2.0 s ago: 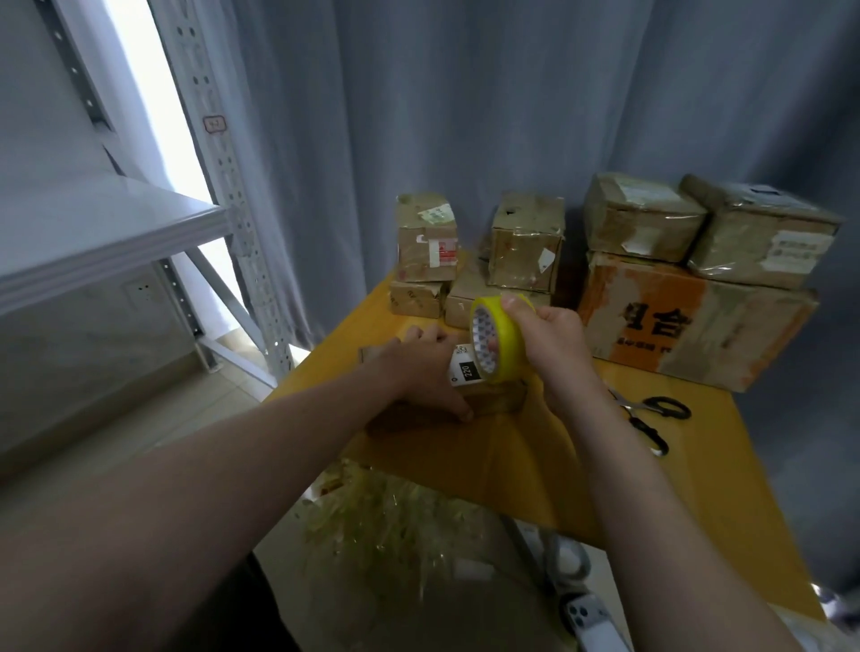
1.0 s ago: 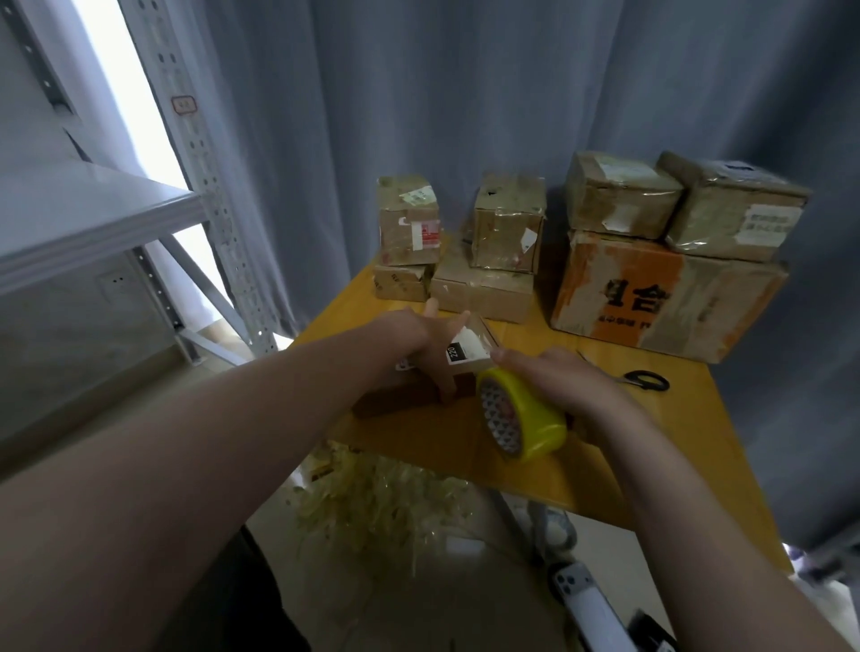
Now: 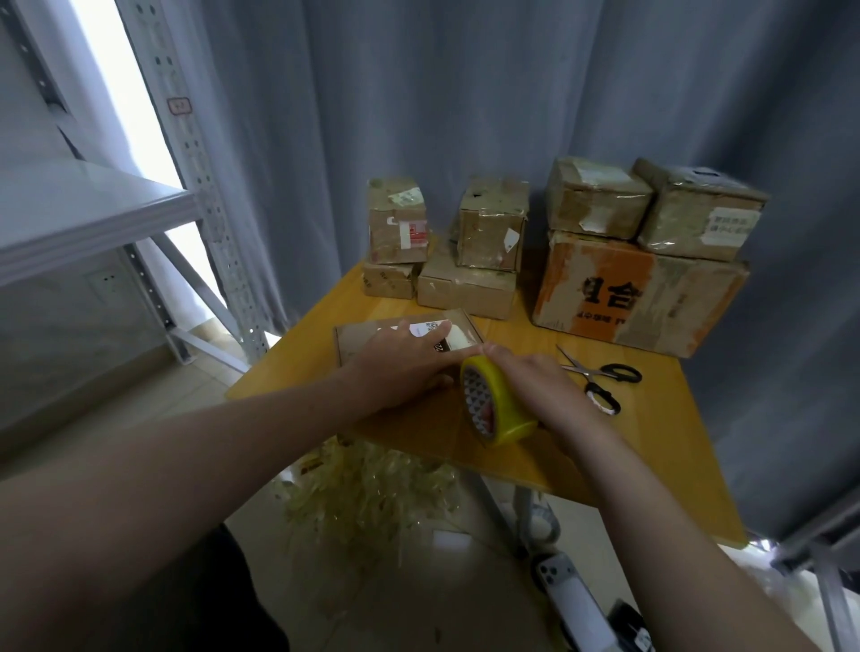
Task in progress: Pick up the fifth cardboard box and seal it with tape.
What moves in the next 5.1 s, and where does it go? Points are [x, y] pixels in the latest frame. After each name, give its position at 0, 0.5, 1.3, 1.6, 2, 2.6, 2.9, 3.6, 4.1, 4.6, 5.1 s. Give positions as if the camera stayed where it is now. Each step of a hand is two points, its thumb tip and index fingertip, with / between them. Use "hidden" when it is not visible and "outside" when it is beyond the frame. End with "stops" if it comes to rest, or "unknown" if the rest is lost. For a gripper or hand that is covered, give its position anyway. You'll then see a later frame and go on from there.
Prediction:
flat cardboard box with white label: [410, 350] [409, 350] [416, 350] [408, 342] [399, 327] [398, 326] [401, 326] [393, 320] [392, 368] [401, 361] [388, 388]
yellow tape roll: [496, 399] [496, 399] [495, 396] [491, 357] [477, 286] [469, 325] [466, 359] [466, 304] [454, 318] [467, 389] [430, 497]
left hand: [454, 378]/[481, 341] [453, 380]/[478, 343] [453, 384]/[459, 314] [459, 347]/[458, 325] [448, 307]/[433, 299] [440, 306]/[428, 276] [438, 310]/[455, 261] [433, 268]/[459, 256] [428, 387]/[421, 339] [421, 393]/[414, 317] [384, 431]/[417, 338]
right hand: [483, 335]/[491, 370] [490, 342]/[501, 382] [485, 338]/[491, 382] [499, 309]/[487, 352] [483, 263]/[469, 283] [467, 292]/[456, 321] [460, 320]/[454, 343] [482, 279]/[463, 291] [456, 293]/[447, 326] [459, 328]/[463, 367] [422, 444]/[407, 467]

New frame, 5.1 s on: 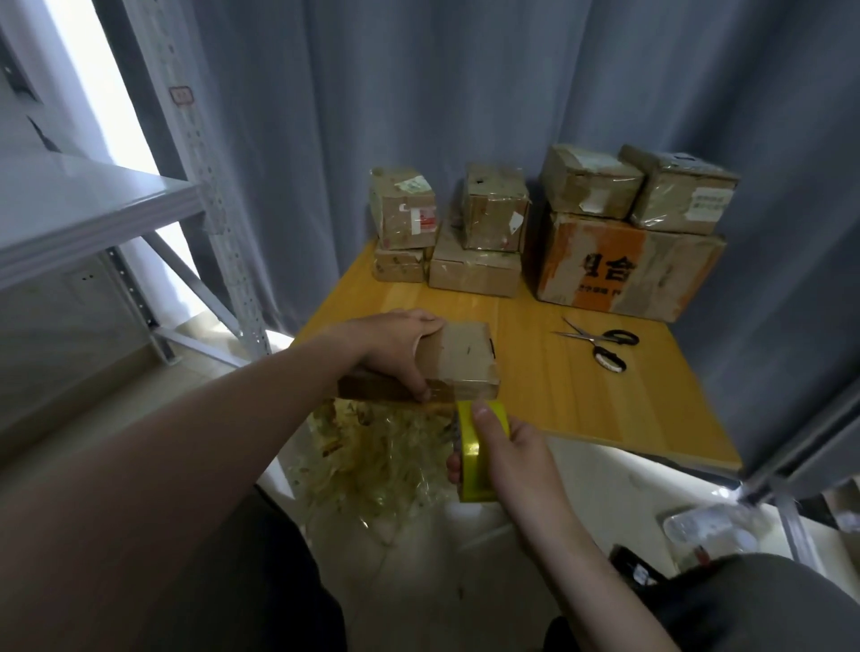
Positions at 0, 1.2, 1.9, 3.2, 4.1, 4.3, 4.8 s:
yellow tape roll: [480, 450] [458, 463] [458, 463] [457, 492] [458, 498] stops
black-handled scissors: [601, 343] [601, 343] [601, 343] [599, 337] [571, 387] [549, 382] [570, 457]
left hand: [427, 399]/[443, 315] [425, 408]/[446, 327] [436, 403]/[415, 387] [480, 436]/[485, 439] [482, 445]/[479, 455] [482, 443]/[483, 449] [479, 447]/[483, 448]
right hand: [479, 401]/[462, 423] [428, 322]/[451, 319] [444, 384]/[447, 345] [601, 356]/[605, 358] [560, 402]/[601, 402] [551, 392]/[555, 397] [573, 477]/[580, 476]

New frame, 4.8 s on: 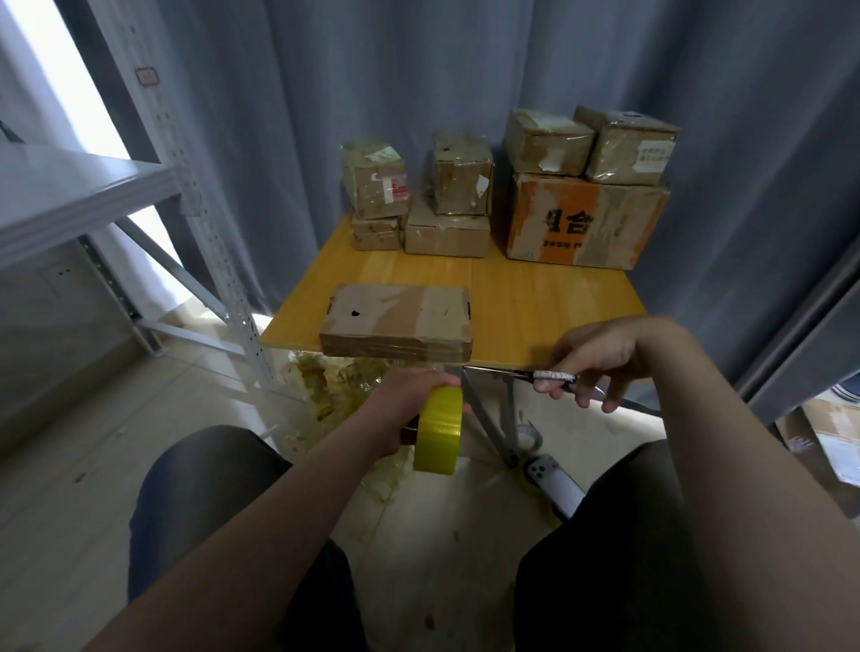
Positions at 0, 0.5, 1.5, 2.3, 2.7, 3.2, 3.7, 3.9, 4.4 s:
yellow tape roll: [438, 429] [435, 428] [399, 420] [405, 436] [409, 437] [411, 441] [391, 405] [382, 371] [382, 391]
black-handled scissors: [533, 376] [492, 368] [503, 379] [523, 321] [546, 319] stops
left hand: [457, 379]/[461, 382] [452, 380]/[459, 386] [432, 376]/[439, 395] [439, 392]/[443, 404] [443, 390]/[447, 401] [449, 396]/[450, 404] [392, 326]/[420, 353] [379, 294]/[401, 304] [405, 340]/[399, 330]
right hand: [536, 393]/[546, 398] [496, 383]/[497, 384] [503, 397]/[511, 406] [523, 316]/[506, 308] [429, 341]/[432, 310] [452, 375]/[435, 309] [425, 296]/[420, 288] [381, 319]/[383, 328] [392, 253]/[390, 257]

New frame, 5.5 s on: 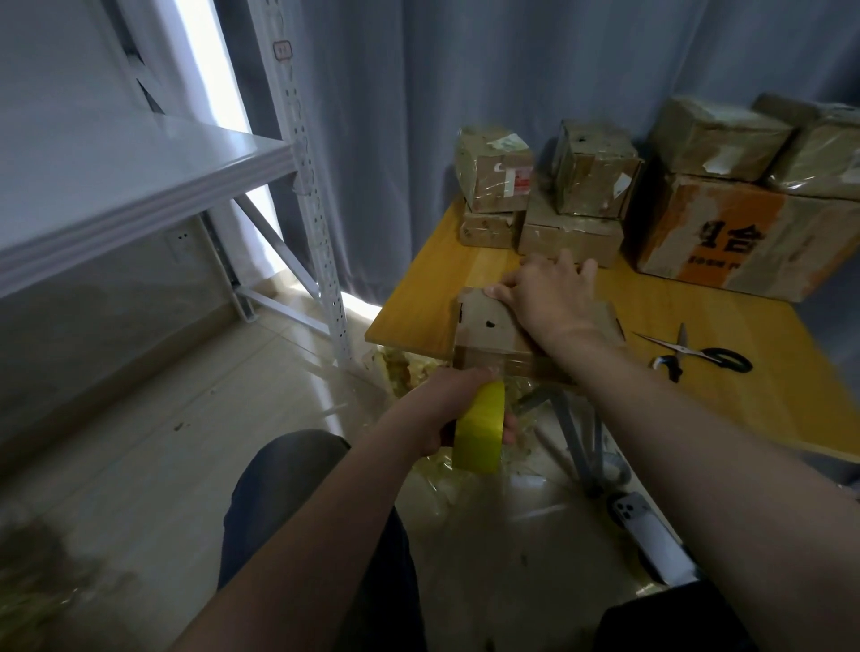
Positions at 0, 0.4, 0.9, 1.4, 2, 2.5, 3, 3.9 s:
flat cardboard box with white label: [535, 337] [535, 337] [535, 337] [535, 337] [535, 337] [535, 337] [574, 341] [588, 327]
yellow tape roll: [478, 426] [485, 429] [483, 422] [483, 419] [490, 419] [544, 443] [535, 445] [559, 422]
left hand: [499, 372]/[495, 396] [511, 369]/[506, 379] [490, 351]/[496, 378] [491, 353]/[500, 382] [487, 351]/[498, 374] [536, 372]/[541, 412] [521, 400]/[532, 335] [534, 361]/[536, 309]
right hand: [488, 284]/[506, 290] [463, 325]/[464, 307] [454, 298]/[468, 289] [466, 265]/[479, 291] [478, 231]/[467, 266] [521, 403]/[527, 414] [537, 399]/[520, 426] [573, 382]/[567, 427]

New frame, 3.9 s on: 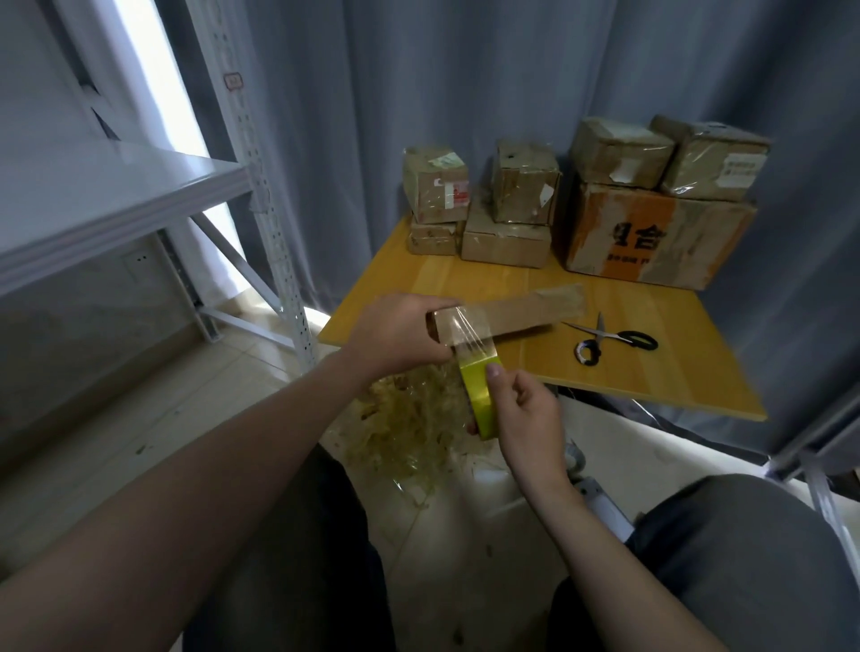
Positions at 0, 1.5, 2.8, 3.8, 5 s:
flat cardboard box with white label: [508, 315] [484, 290] [466, 302] [473, 314] [463, 317]
yellow tape roll: [482, 395] [443, 287] [460, 354] [449, 391] [456, 401]
left hand: [462, 346]/[464, 302] [404, 270]/[414, 261] [440, 343]/[402, 262] [428, 351]/[427, 279] [411, 374]/[439, 324]
right hand: [490, 358]/[491, 400] [449, 284]/[446, 291] [455, 301]/[461, 341] [459, 350]/[456, 384] [471, 363]/[457, 391]

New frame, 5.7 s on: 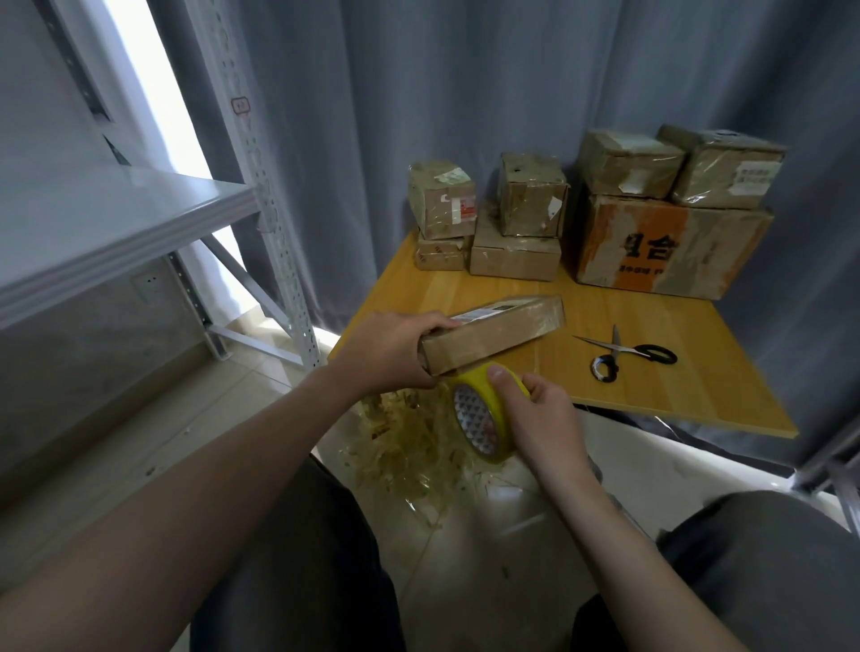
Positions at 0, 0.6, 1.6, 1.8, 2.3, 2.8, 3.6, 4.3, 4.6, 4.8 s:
flat cardboard box with white label: [488, 333] [477, 301] [450, 316] [453, 316] [472, 315] [478, 332] [491, 336] stops
yellow tape roll: [489, 411] [470, 362] [417, 276] [414, 280] [442, 319] [457, 420] [443, 418] stops
left hand: [443, 377]/[461, 318] [434, 339]/[457, 286] [425, 326]/[393, 278] [437, 361]/[387, 283] [440, 370]/[403, 290] [431, 379]/[410, 301] [437, 375]/[434, 293] [444, 367]/[436, 289] [444, 371]/[431, 293] [434, 377]/[436, 328]
right hand: [493, 364]/[487, 396] [467, 318]/[462, 348] [424, 255]/[421, 272] [417, 252]/[416, 276] [426, 263]/[431, 291] [448, 366]/[443, 386] [471, 364]/[472, 360] [419, 306]/[441, 286] [434, 339]/[439, 308] [433, 336]/[438, 308]

